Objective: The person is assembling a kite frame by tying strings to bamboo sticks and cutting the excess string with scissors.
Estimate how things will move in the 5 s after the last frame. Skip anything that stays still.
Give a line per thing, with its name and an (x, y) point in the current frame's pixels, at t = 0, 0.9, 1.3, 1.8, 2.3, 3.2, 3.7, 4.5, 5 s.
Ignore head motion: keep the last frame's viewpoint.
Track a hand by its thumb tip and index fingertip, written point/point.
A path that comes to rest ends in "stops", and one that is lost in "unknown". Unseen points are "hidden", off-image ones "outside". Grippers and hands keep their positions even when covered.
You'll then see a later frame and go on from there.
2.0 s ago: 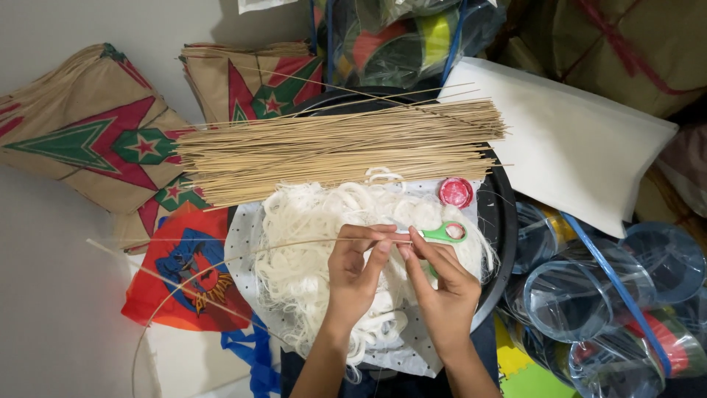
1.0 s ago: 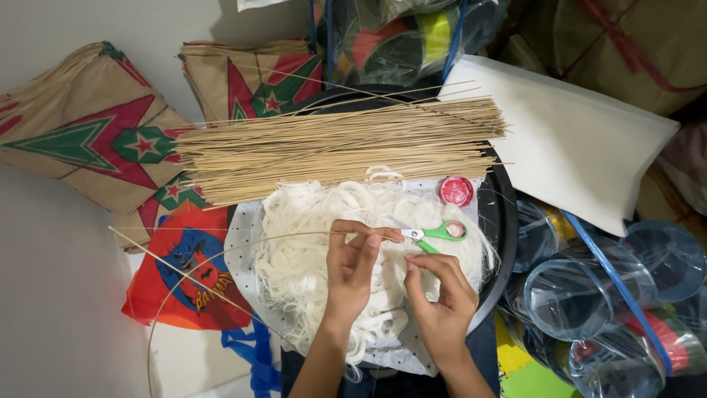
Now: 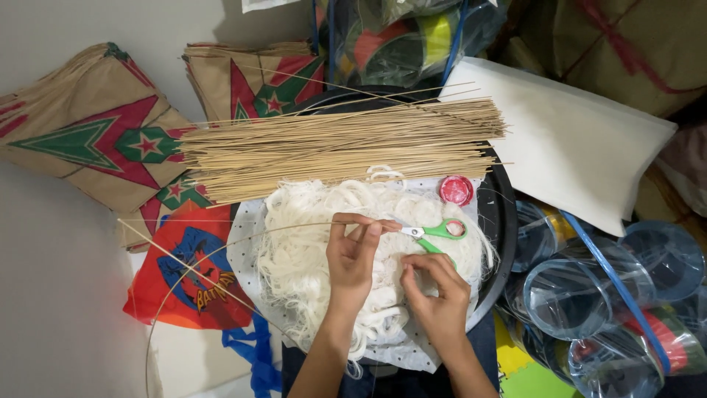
bamboo kite frame with string: (217, 276) (239, 255) (241, 257) (239, 213) (262, 204) (273, 242) (280, 244) (330, 241) (348, 217)
left hand: (377, 226)/(372, 222) (421, 226)/(420, 218) (436, 231)/(434, 225) (433, 209)/(435, 202) (441, 206)/(441, 204) (421, 234)/(420, 224) (274, 218)/(273, 212) (324, 211)/(327, 212) (345, 185)/(349, 195)
right hand: (408, 266)/(403, 263) (411, 260)/(407, 256) (415, 255)/(415, 253) (430, 264)/(424, 264) (439, 266)/(435, 261) (435, 261)/(429, 254) (441, 263)/(435, 250) (501, 229)/(494, 213) (491, 225)/(523, 213)

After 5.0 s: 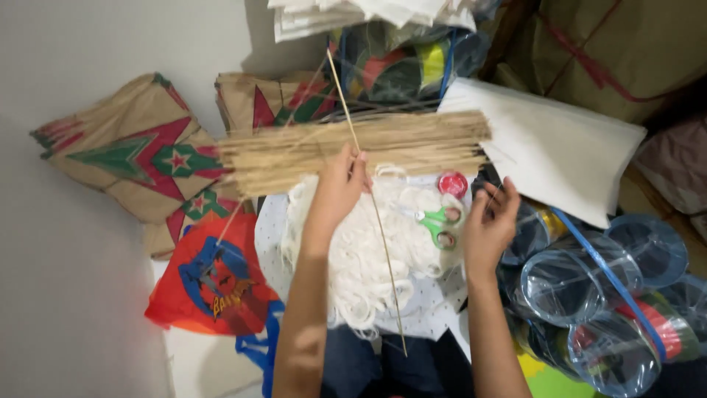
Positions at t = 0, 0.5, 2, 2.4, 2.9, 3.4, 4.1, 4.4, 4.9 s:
bamboo kite frame with string: (366, 182) (375, 184) (378, 189) (377, 193) (383, 194) (385, 196) (390, 198) stops
left hand: (363, 155)/(366, 165) (374, 161)/(378, 163) (376, 144)/(367, 141) (372, 145)/(368, 141) (384, 171)/(384, 163) (385, 180)/(389, 168) (392, 185)/(394, 179) stops
right hand: (482, 194)/(508, 181) (445, 185)/(456, 168) (386, 134)/(388, 127) (383, 134)/(384, 132) (388, 134)/(390, 131) (393, 137)/(388, 130) (436, 190)/(451, 172) (437, 192)/(446, 173) (438, 188)/(446, 175)

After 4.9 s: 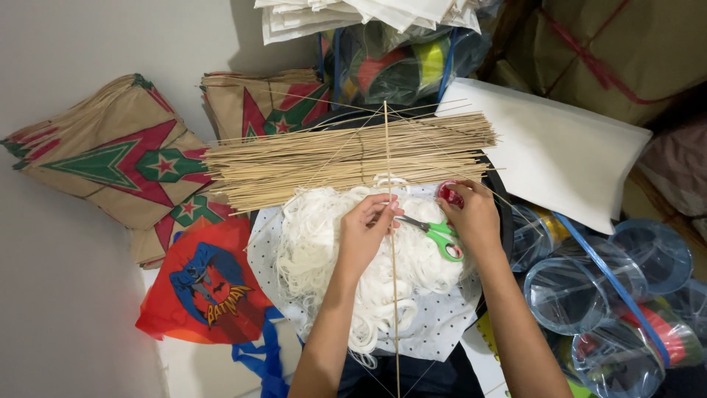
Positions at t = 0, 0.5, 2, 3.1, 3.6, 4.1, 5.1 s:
right hand: (440, 203)/(448, 188) (439, 201)/(446, 188) (438, 201)/(442, 191) (438, 205)/(452, 191) (434, 204)/(446, 187) (436, 203)/(443, 189) (438, 215)/(433, 199)

